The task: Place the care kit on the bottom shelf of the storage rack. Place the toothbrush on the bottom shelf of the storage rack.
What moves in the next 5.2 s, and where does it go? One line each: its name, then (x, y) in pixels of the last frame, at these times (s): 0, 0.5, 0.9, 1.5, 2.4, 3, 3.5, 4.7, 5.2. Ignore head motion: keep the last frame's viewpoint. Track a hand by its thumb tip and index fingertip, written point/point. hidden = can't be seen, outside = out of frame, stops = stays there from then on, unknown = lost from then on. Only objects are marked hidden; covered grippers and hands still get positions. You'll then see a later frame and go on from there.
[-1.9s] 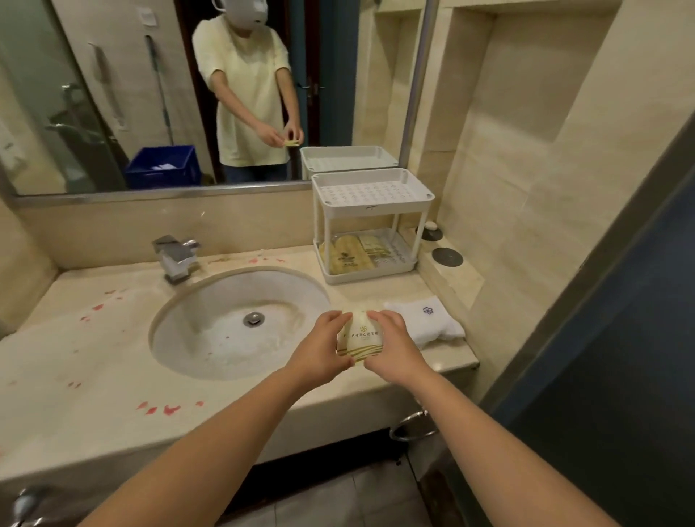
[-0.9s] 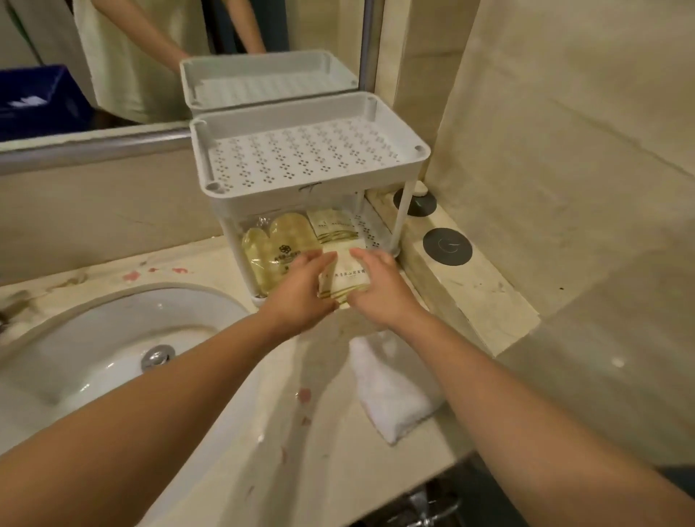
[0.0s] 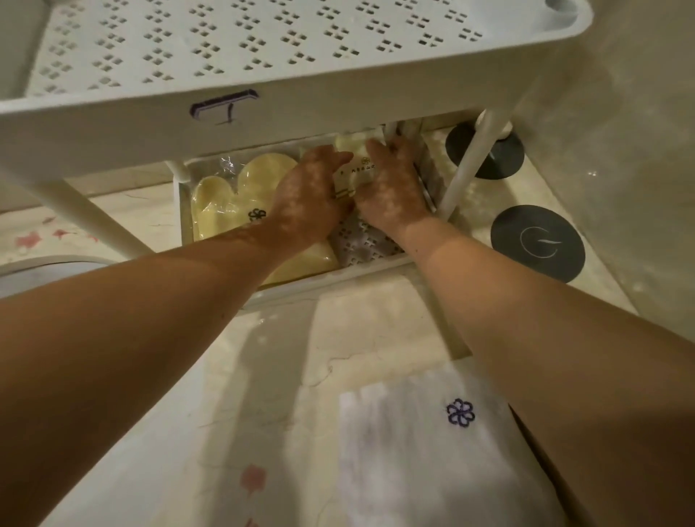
stack of pale yellow packets: (354, 169) (349, 174) (357, 173) (342, 190) (354, 190) (354, 190) hidden hidden hidden
left hand: (349, 195)/(348, 149) (355, 189)/(352, 150) (359, 185)/(351, 148) (331, 197)/(325, 152) (152, 402)/(143, 333) outside unknown
right hand: (360, 178)/(366, 142) (368, 186)/(367, 151) (366, 187)/(363, 153) (360, 210)/(361, 157) (238, 360)/(230, 287) outside unknown

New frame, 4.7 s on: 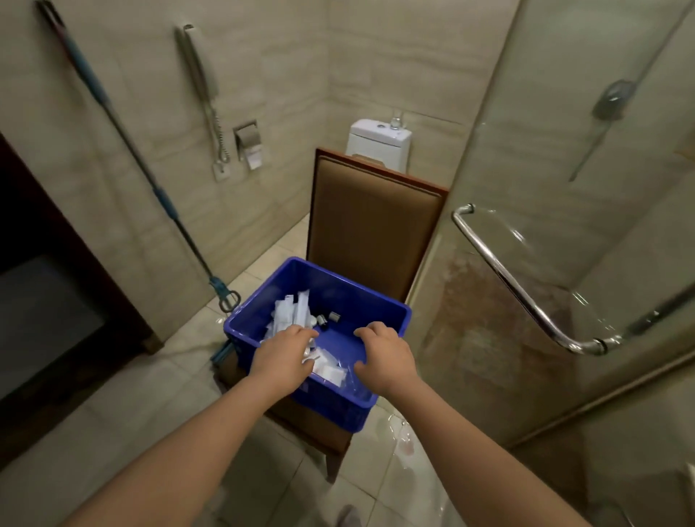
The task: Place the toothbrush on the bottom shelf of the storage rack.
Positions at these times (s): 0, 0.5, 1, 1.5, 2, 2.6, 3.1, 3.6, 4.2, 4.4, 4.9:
translucent care kit sachets: (329, 367) (329, 367) (329, 367) (329, 367) (322, 369) (321, 374) (328, 338) (356, 312) (416, 345) (431, 381) outside
left hand: (316, 354)/(318, 326) (305, 340)/(303, 314) (292, 318)/(294, 301) (300, 337)/(308, 327) (306, 356)/(324, 349) (309, 357)/(323, 354) (315, 324)/(314, 325) (337, 295)/(347, 293) (408, 325)/(419, 332) (419, 376)/(436, 373) outside/(533, 473)
right hand: (358, 357)/(355, 326) (344, 336)/(340, 313) (336, 319)/(333, 302) (334, 342)/(339, 331) (333, 370)/(337, 361) (342, 376)/(341, 372) (352, 330)/(347, 336) (370, 305)/(367, 301) (425, 347)/(444, 349) (440, 392)/(458, 393) outside

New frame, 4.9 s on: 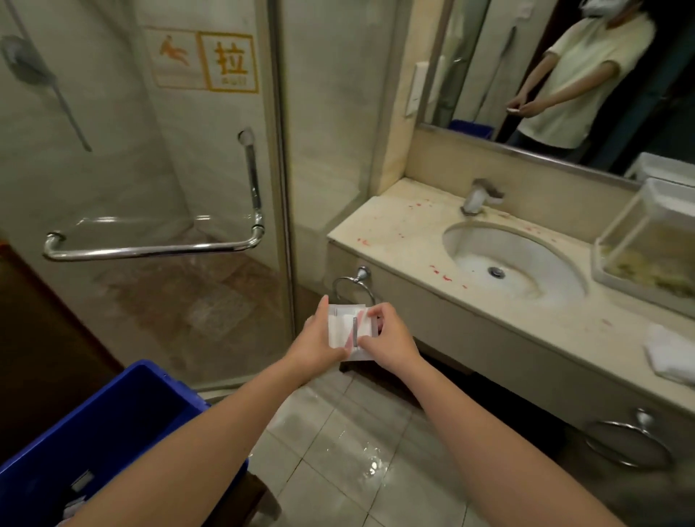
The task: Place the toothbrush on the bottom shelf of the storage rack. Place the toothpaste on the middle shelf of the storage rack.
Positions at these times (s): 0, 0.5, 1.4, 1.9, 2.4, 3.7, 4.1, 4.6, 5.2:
translucent care kit sachets: (351, 331) (481, 330) (621, 296) (664, 287) (682, 288) (679, 282) (682, 286) (682, 286) hidden
left hand: (357, 347)/(328, 299) (473, 348)/(474, 309) (607, 301)/(623, 280) (652, 290)/(663, 275) (675, 290)/(673, 281) (655, 285)/(655, 273) (618, 276)/(615, 261) (530, 260)/(524, 241) (422, 281)/(408, 262)
right hand: (362, 337)/(366, 315) (488, 352)/(498, 313) (627, 310)/(647, 285) (673, 297)/(685, 278) outside/(681, 286) (679, 294)/(678, 281) (642, 283)/(637, 266) (556, 265)/(546, 248) (449, 271)/(434, 255)

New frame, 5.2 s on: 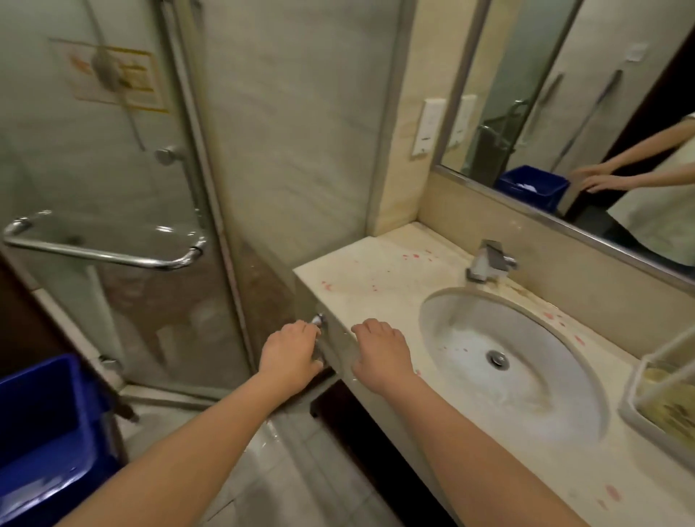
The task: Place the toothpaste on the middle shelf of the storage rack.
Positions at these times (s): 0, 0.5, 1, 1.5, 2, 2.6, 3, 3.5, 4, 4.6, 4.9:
translucent care kit sachets: hidden (25, 502) (25, 502) (25, 502) (25, 502) (25, 502) (25, 502) (26, 505) (16, 498) outside outside
left hand: (324, 358)/(319, 328) (203, 376)/(194, 344) (66, 388)/(46, 363) outside outside outside (14, 513)/(0, 493) (16, 495)/outside outside outside outside
right hand: (361, 354)/(355, 329) (239, 365)/(232, 339) (96, 366)/(81, 347) (12, 373)/outside (9, 414)/outside (9, 475)/(14, 456) (34, 501)/(45, 477) (46, 501)/(52, 483) (46, 471)/(37, 473) outside outside/(6, 372)

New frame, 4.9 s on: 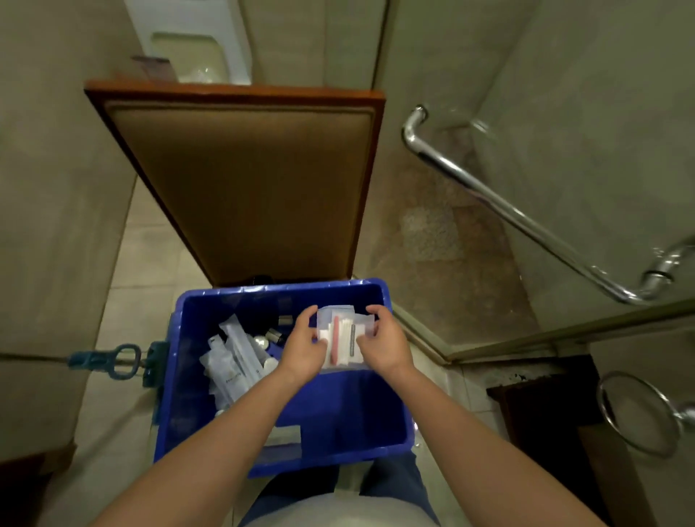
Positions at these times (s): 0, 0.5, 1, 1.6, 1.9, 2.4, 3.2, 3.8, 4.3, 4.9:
translucent care kit sachets: (344, 338) (441, 363) outside outside outside outside hidden outside outside outside
left hand: (322, 339)/(314, 305) (427, 370)/(427, 323) (620, 524)/(631, 458) outside outside outside outside outside outside outside
right hand: (364, 337)/(365, 306) (455, 362)/(483, 329) outside outside outside outside unknown

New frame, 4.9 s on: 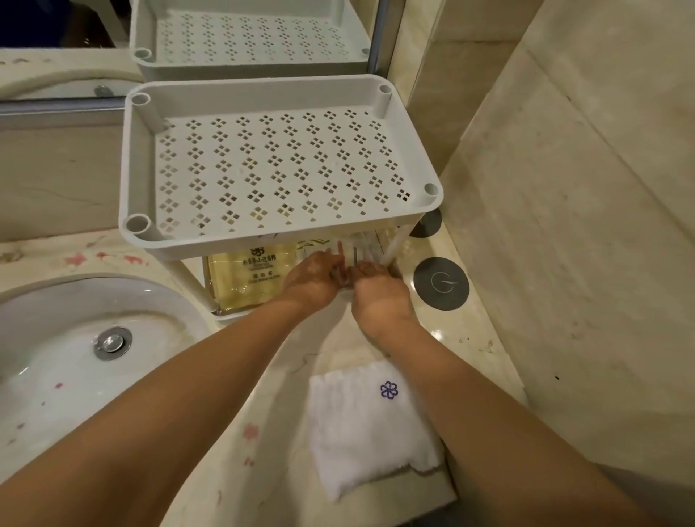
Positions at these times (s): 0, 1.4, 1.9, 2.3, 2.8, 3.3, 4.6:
translucent care kit sachets: (350, 258) (327, 327) hidden hidden hidden hidden hidden
left hand: (341, 270)/(347, 279) (9, 525)/outside outside unknown
right hand: (361, 290)/(350, 268) (99, 476)/(63, 427) outside unknown

